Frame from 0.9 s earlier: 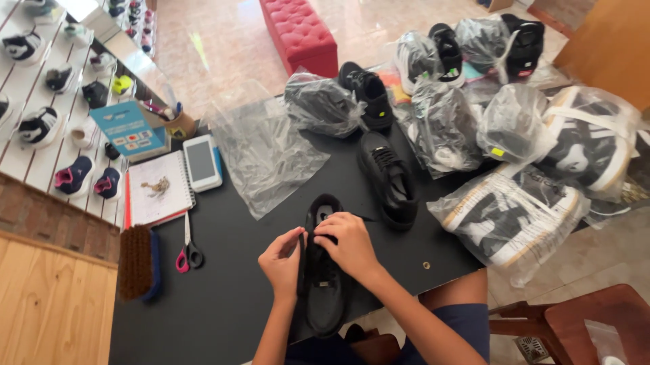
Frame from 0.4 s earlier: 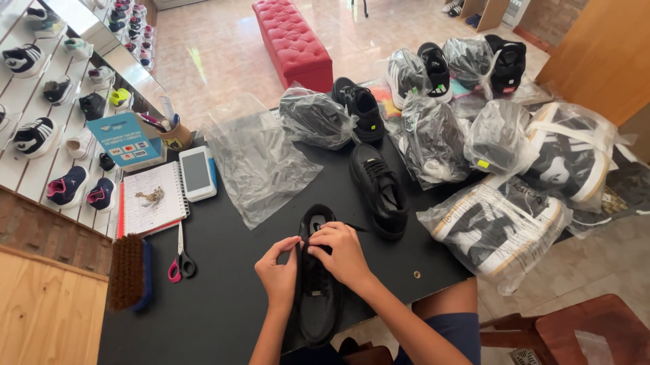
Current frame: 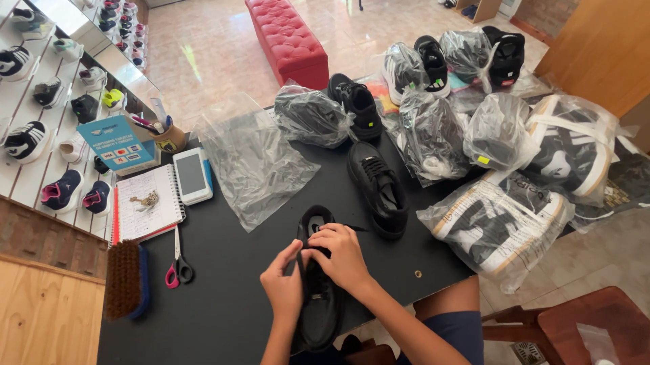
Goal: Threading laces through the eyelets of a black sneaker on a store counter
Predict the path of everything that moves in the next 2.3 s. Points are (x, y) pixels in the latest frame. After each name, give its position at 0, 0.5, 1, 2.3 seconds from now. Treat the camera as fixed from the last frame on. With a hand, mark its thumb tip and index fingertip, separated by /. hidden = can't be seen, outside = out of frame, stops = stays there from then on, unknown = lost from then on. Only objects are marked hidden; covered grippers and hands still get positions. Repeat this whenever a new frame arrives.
black shoelace: (300, 266) (297, 273) (305, 272) (341, 207)
left hand: (306, 252)/(300, 242) (308, 251)/(304, 244) (302, 249)/(299, 240) (325, 254)/(324, 241)
right hand: (310, 250)/(307, 246) (312, 250)/(309, 245) (310, 246)/(308, 246) (369, 164)/(372, 167)

